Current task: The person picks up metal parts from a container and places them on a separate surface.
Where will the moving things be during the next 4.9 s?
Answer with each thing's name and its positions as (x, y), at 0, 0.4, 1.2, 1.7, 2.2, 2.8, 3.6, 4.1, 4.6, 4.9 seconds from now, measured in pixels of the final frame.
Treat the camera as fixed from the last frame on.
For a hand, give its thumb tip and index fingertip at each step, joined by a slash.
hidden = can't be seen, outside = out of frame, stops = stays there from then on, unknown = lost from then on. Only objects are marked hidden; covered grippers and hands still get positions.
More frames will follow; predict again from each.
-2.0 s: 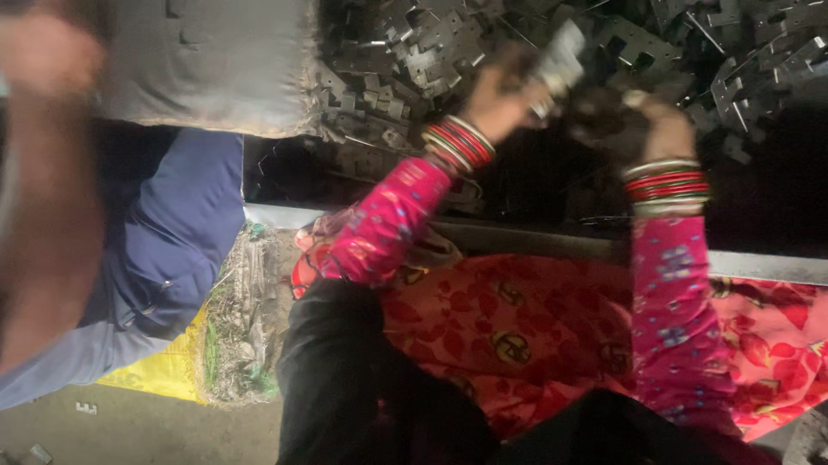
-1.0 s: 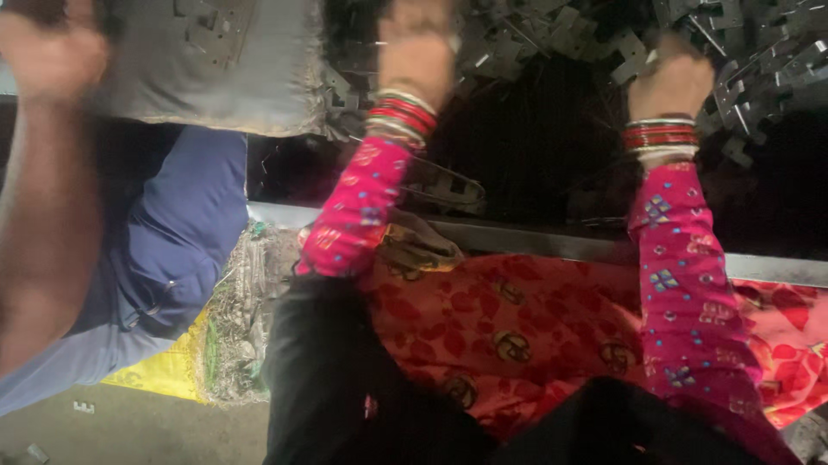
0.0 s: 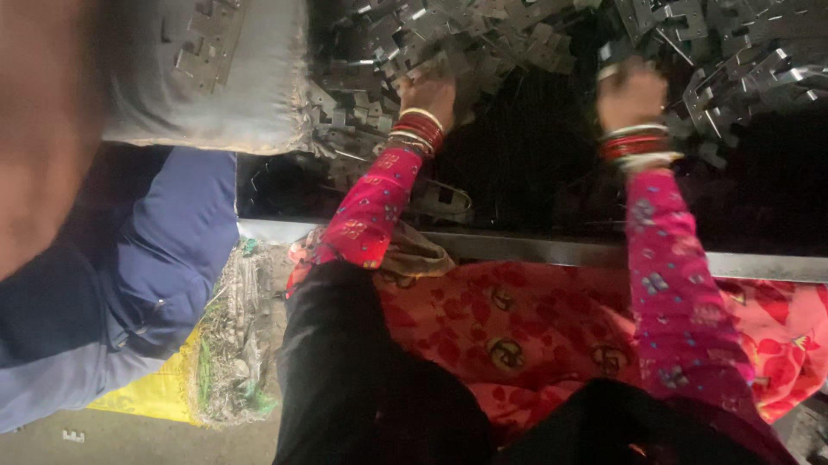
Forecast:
notched metal hinge plate: hidden hidden (556, 110) hidden hidden (192, 50) hidden hidden hidden hidden
notched metal hinge plate: hidden hidden hidden hidden hidden (683, 61) (740, 121) (657, 129) (602, 134) (546, 82)
notched metal hinge plate: hidden hidden hidden hidden hidden hidden (490, 66) (502, 96) (544, 107) (534, 84)
left hand: (441, 101)/(443, 60) (450, 93)/(448, 94) (536, 122)/(537, 86) (276, 44)/(261, 26) unknown
right hand: (597, 74)/(614, 74) (568, 114)/(586, 94) (584, 92)/(571, 108) (629, 129)/(642, 103) (623, 98)/(638, 87) (712, 109)/(699, 92) (744, 122)/(744, 108) (597, 147)/(612, 133) (618, 138)/(614, 124) (580, 156)/(583, 140)

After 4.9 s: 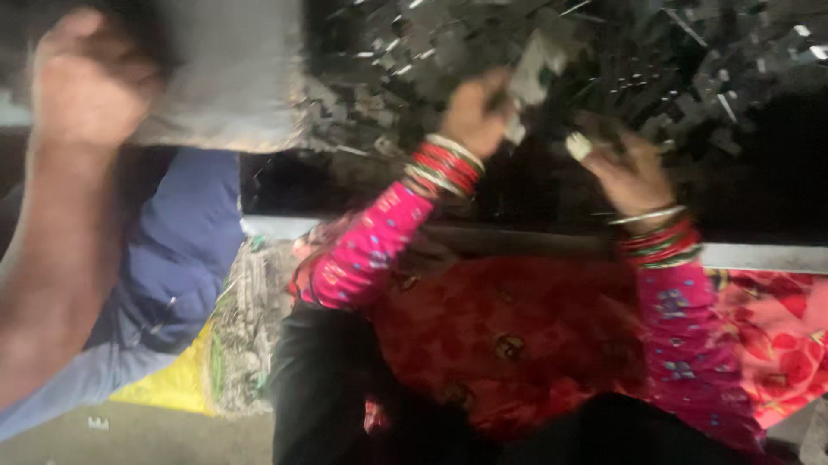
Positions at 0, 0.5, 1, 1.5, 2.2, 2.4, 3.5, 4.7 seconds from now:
notched metal hinge plate: (546, 71) (367, 66) (212, 61) hidden hidden hidden hidden hidden
notched metal hinge plate: (533, 75) (353, 67) (196, 60) hidden hidden hidden hidden hidden
notched metal hinge plate: hidden hidden (646, 134) (740, 139) (677, 141) (565, 144) (191, 67) hidden
notched metal hinge plate: hidden hidden hidden (518, 90) (506, 69) (555, 146) (175, 68) hidden
left hand: (507, 102)/(515, 76) (212, 57)/(202, 61) (437, 107)/(437, 105) (507, 92)/(511, 74) (440, 71)/(437, 46) (289, 64)/(270, 51) (455, 100)/(448, 99) (458, 119)/(455, 109)
right hand: (584, 150)/(587, 131) (627, 191)/(656, 173) (701, 142)/(718, 130) (766, 114)/(723, 118) (690, 119)/(669, 115) (572, 148)/(568, 137) (705, 130)/(713, 115) (573, 142)/(586, 135)

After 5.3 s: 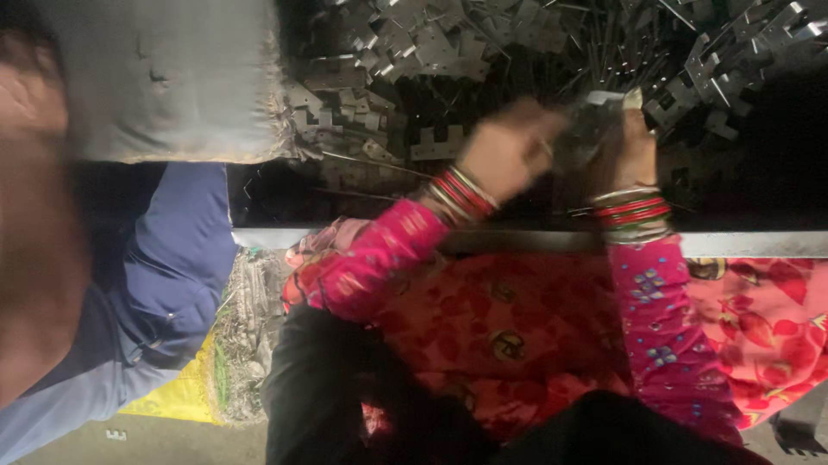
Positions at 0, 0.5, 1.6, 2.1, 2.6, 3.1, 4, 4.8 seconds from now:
notched metal hinge plate: (598, 127) (495, 53) (183, 39) hidden hidden hidden hidden hidden
notched metal hinge plate: (572, 132) (487, 56) (168, 38) hidden hidden hidden hidden hidden
notched metal hinge plate: hidden hidden (759, 107) (705, 109) (663, 111) hidden hidden hidden
notched metal hinge plate: hidden hidden (510, 141) (514, 79) (522, 74) hidden hidden hidden
notched metal hinge plate: hidden hidden hidden hidden hidden (434, 147) hidden (502, 100)
left hand: (539, 144)/(554, 110) (474, 101)/(469, 87) (496, 139)/(496, 123) (499, 93)/(506, 67) (511, 90)/(511, 60) (354, 54)/(338, 44) (459, 135)/(456, 124) (492, 90)/(503, 75)
right hand: (623, 99)/(585, 106) (627, 106)/(557, 96) (815, 106)/(781, 84) (565, 108)/(580, 90) (695, 71)/(660, 81) (529, 156)/(552, 116) (658, 99)/(670, 78) (583, 96)/(595, 83)

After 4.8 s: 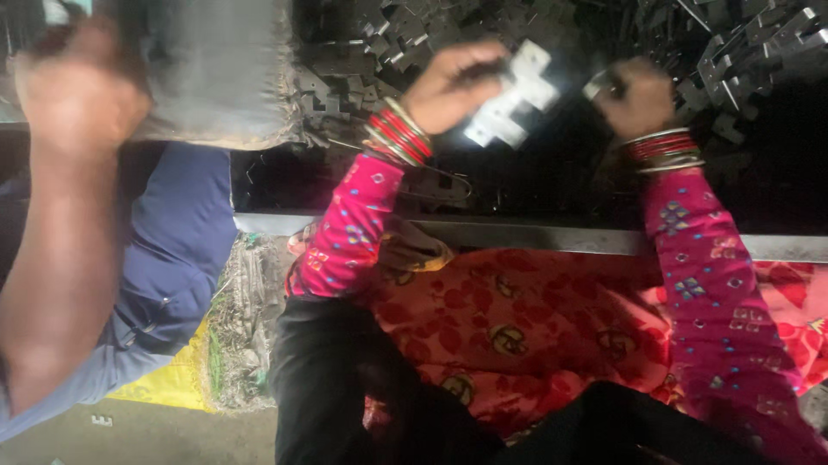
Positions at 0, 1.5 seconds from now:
left hand: (502, 84)/(514, 69) (513, 79)/(504, 51)
right hand: (590, 96)/(603, 84) (614, 78)/(592, 89)

